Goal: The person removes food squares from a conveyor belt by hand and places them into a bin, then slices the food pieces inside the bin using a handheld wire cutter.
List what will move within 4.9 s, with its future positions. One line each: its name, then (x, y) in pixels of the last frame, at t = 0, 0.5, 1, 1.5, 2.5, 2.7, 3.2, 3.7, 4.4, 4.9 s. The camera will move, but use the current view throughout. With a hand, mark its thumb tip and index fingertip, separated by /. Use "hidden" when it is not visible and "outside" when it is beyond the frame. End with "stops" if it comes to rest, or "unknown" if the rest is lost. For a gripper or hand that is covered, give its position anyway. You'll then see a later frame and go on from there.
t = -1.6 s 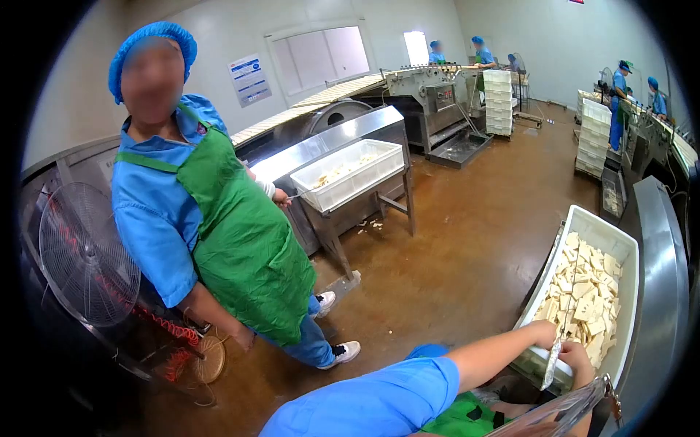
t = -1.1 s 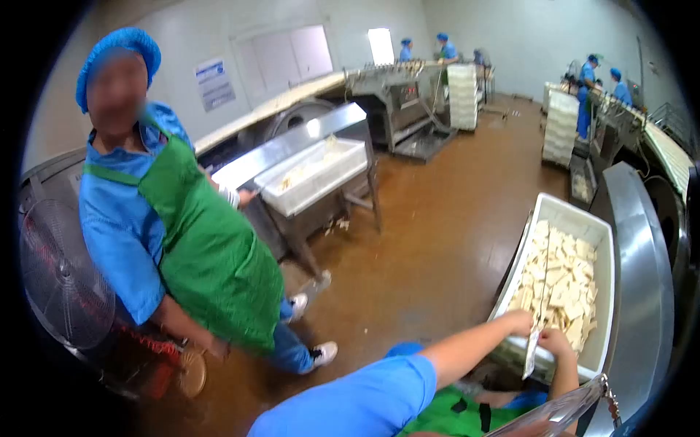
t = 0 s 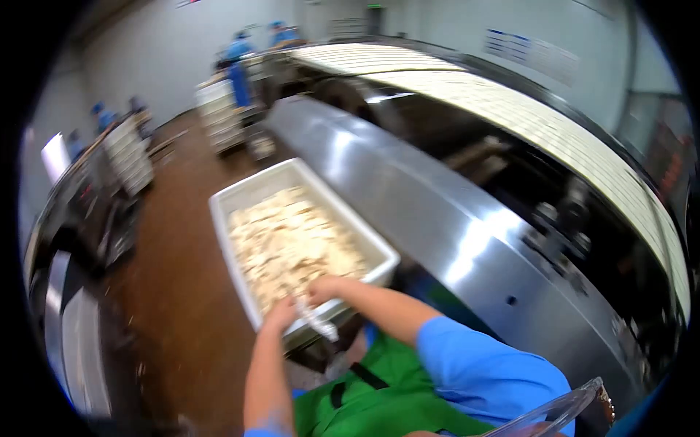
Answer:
wire cutter with foil-wrapped handle: (297, 303) (292, 296) (292, 297) (296, 294) (303, 287) stops
left hand: (303, 307)/(299, 304) (301, 313)/(304, 308) (298, 312)/(299, 308) (282, 305)/(283, 302) (300, 331)/(291, 334) stops
right hand: (310, 307)/(316, 301) (316, 308)/(313, 301) (319, 305)/(315, 301) (316, 301)/(315, 297) (325, 301)/(324, 296) (319, 300)/(318, 294) stops

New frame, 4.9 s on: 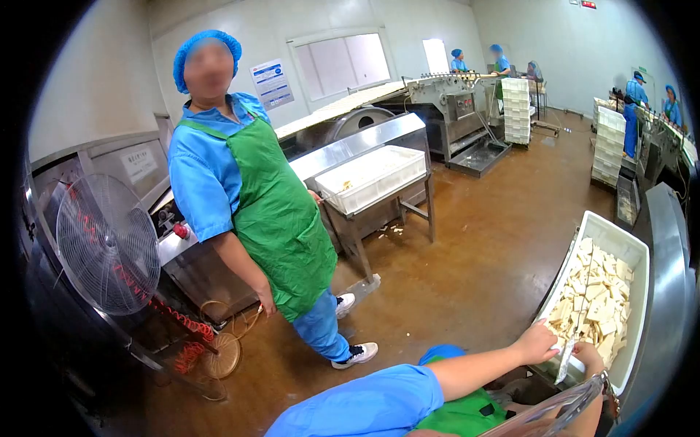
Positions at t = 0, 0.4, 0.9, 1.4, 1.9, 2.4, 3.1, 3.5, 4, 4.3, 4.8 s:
left hand: (555, 352)/(550, 345) (554, 351)/(549, 345) (555, 351)/(549, 345) (555, 351)/(549, 345) (554, 351)/(549, 345) (554, 351)/(549, 345) (554, 351)/(550, 344) (555, 350)/(548, 346) (567, 344)/(570, 337) (564, 345)/(564, 343) (565, 343)/(564, 343)

